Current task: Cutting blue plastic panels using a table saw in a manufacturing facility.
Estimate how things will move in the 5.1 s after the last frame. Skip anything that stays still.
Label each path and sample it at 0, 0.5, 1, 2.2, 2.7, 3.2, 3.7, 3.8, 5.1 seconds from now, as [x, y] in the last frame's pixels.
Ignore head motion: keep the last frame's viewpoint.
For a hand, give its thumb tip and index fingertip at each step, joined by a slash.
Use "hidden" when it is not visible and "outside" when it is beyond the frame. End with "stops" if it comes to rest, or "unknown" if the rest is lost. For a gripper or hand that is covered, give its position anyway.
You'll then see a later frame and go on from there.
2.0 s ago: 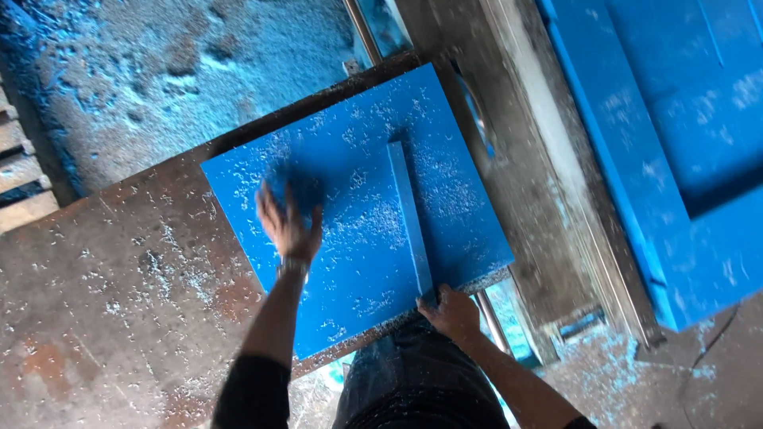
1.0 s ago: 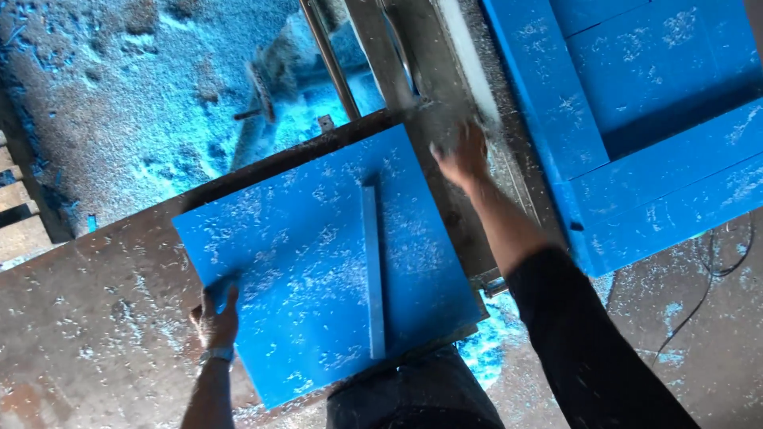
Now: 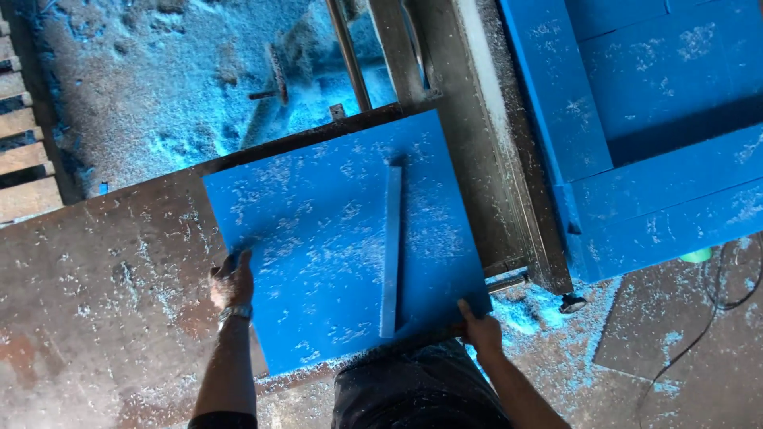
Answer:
large blue plastic panel: [347, 238] [369, 220] [372, 212] [384, 193] [371, 191] [374, 188] [372, 193] [371, 194] [368, 180]
blue push stick: [391, 251] [391, 251] [391, 251] [462, 290] outside [598, 422] [576, 403] [574, 404] [571, 387]
rusty metal sliding saw table: [137, 304] [137, 304] [137, 304] [137, 304] [137, 304] [137, 304] [128, 299] [123, 302] [118, 293]
left hand: [247, 253]/[241, 260] [273, 235]/[255, 238] [276, 227]/[255, 228] [367, 310]/[347, 259] [358, 311]/[337, 262] [360, 308]/[337, 261] [357, 308]/[335, 261] [355, 308]/[334, 261] [354, 297]/[332, 250]
right hand: [462, 305]/[465, 330] [472, 281]/[482, 305] [475, 272]/[483, 296] [471, 320]/[472, 337] [566, 426]/outside [564, 423]/outside [561, 422]/outside [560, 420]/outside [558, 408]/[575, 423]

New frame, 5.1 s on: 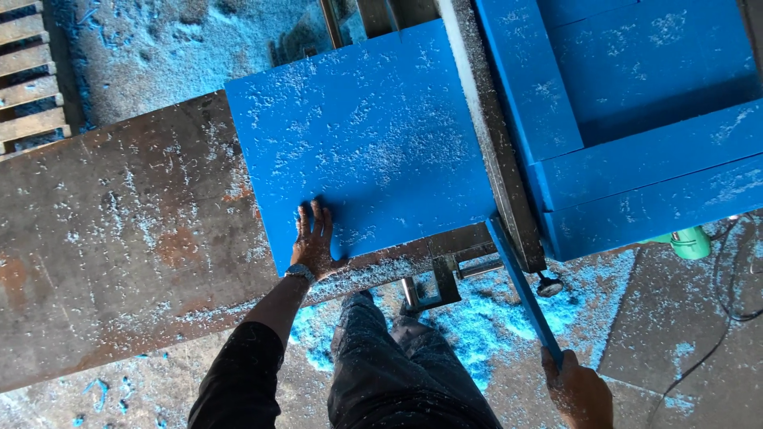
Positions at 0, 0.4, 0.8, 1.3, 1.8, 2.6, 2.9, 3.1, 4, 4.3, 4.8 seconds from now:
large blue plastic panel: [361, 145] [348, 112] [330, 81] [319, 43] [314, 17] outside outside outside outside outside outside
blue push stick: [525, 292] [510, 259] [493, 226] [474, 186] [469, 153] [456, 120] [441, 72] [441, 40] outside stops
rusty metal sliding saw table: [134, 236] [126, 204] [112, 177] [101, 133] [104, 108] [101, 75] [97, 55] [102, 46] outside stops
left hand: [349, 257]/[327, 209] [335, 230]/[313, 179] [320, 202]/[296, 151] [309, 165]/[285, 111] [306, 144]/[281, 88] [299, 114]/[272, 59] [292, 93]/[266, 37] [283, 81]/[259, 27] outside outside outside
right hand: [545, 358]/[562, 375] [528, 323]/[545, 340] [508, 290]/[528, 304] [487, 243]/[507, 258] [480, 206]/[503, 219] [466, 171]/[487, 187] [452, 120]/[474, 139] [451, 88]/[475, 106] outside outside outside

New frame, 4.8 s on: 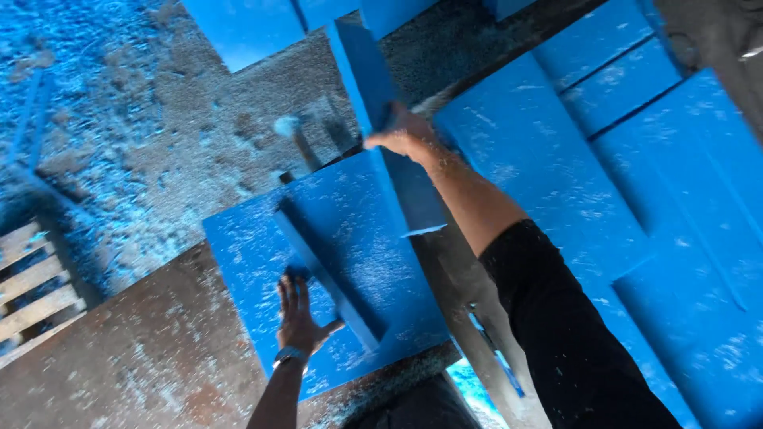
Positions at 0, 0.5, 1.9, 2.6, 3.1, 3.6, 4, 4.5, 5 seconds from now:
large blue plastic panel: [328, 272] [327, 271] [331, 258] [343, 275] [347, 284] [365, 345] [416, 388] outside outside
blue push stick: [325, 280] [325, 280] [325, 280] [363, 303] [371, 303] [389, 354] [441, 387] [459, 392] outside
rusty metal sliding saw table: [149, 381] [149, 381] [149, 381] [126, 416] [159, 418] outside outside outside outside
blue plastic strip: [384, 129] [627, 79] [609, 138] [609, 138] hidden hidden hidden hidden hidden
left hand: [346, 322]/[296, 276] [331, 342]/[282, 293] [344, 303]/[300, 272] [309, 213]/[276, 184] [312, 239]/[275, 210] [327, 299]/[287, 271] [389, 389]/[369, 365] outside outside
right hand: [364, 145]/[389, 105] [511, 139]/[527, 86] [397, 307]/[397, 277] [384, 390]/[400, 373] [396, 396]/[406, 389] outside outside outside [533, 361]/[558, 345]

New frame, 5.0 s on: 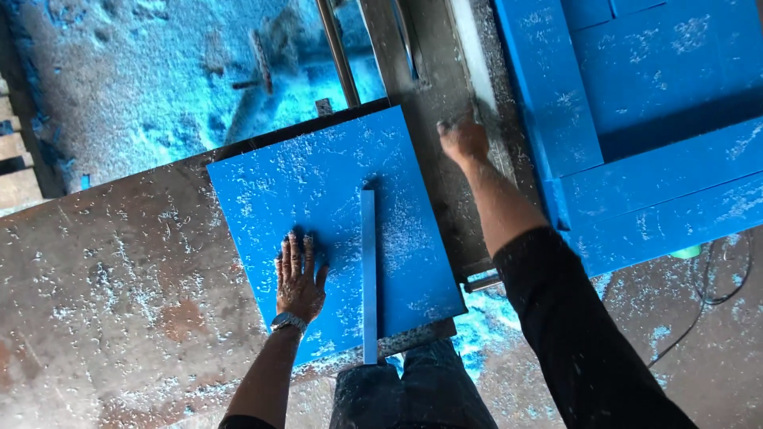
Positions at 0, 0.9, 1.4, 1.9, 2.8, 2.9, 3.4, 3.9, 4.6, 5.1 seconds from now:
large blue plastic panel: [337, 236] [342, 251] [389, 214] [381, 187] [394, 174] [396, 177] [383, 169] stops
blue push stick: [368, 276] [368, 276] [368, 276] [368, 276] [429, 208] [429, 212] [510, 277] [525, 318] [525, 317] [523, 312]
left hand: [325, 266]/[307, 239] [269, 261]/[254, 267] [316, 226]/[296, 225] [305, 197]/[284, 196] [365, 260]/[348, 223] [377, 288]/[356, 238] [378, 284]/[350, 233] [379, 286]/[346, 232] [378, 283]/[348, 231] [375, 280]/[347, 230]
right hand: [440, 125]/[468, 111] [461, 308]/[469, 338] [491, 273]/[500, 286] [475, 255]/[485, 253] [404, 264]/[429, 256] [410, 269]/[430, 264] [521, 360]/[521, 362] [563, 394]/[576, 401] [556, 391]/[568, 402] [550, 390]/[563, 398]

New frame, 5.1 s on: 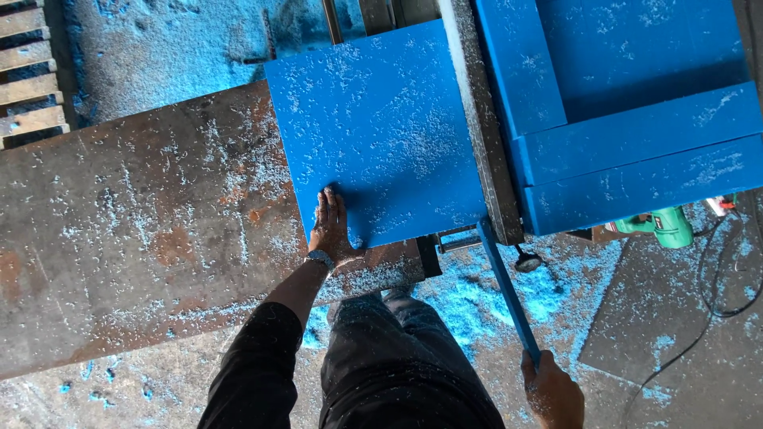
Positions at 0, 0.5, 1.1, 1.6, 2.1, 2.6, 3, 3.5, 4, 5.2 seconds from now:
large blue plastic panel: [378, 138] [379, 135] [372, 116] [361, 87] [353, 45] [353, 28] [329, 18] [326, 19] outside [297, 3]
blue push stick: [509, 293] [508, 292] [502, 274] [494, 240] [480, 192] [477, 174] [471, 164] [464, 147] [433, 42] outside
rusty metal sliding saw table: [131, 232] [131, 227] [130, 209] [124, 185] [114, 142] [113, 123] [109, 120] [107, 113] [97, 75] [114, 51]
blue plastic strip: hidden hidden hidden hidden hidden hidden [414, 21] [412, 5] outside outside
left hand: [363, 246]/[338, 196] [362, 246]/[338, 192] [359, 232]/[330, 175] [350, 204]/[321, 149] [339, 166]/[312, 106] [336, 150]/[307, 87] [334, 144]/[306, 82] [329, 135]/[301, 73] [279, 97]/[262, 29] [291, 84]/[259, 35]
right hand: [524, 361]/[537, 371] [521, 359]/[533, 368] [515, 340]/[529, 354] [507, 306]/[522, 318] [492, 255]/[511, 255] [490, 240]/[506, 246] [488, 228]/[502, 239] [475, 210]/[491, 219] [437, 113]/[459, 133] outside

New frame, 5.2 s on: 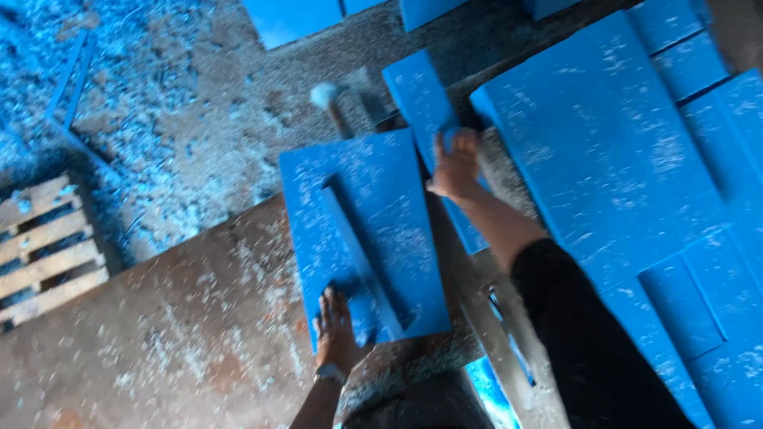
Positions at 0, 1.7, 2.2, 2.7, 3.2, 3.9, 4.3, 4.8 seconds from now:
large blue plastic panel: [364, 238] hidden [359, 235] [364, 239] [372, 249] [376, 294] [411, 371] outside
blue push stick: [361, 262] [361, 262] [361, 262] [361, 262] [379, 281] [388, 322] [426, 392] outside
rusty metal sliding saw table: [173, 352] [173, 352] [173, 352] [173, 352] [172, 352] [186, 386] outside outside
blue plastic strip: [441, 149] [674, 99] [698, 114] hidden hidden hidden hidden hidden
right hand: [429, 185]/[445, 130] [666, 101]/[687, 58] [700, 88]/[710, 80] [374, 337]/[399, 309] [376, 375]/[405, 362] [411, 411]/[434, 404] outside outside

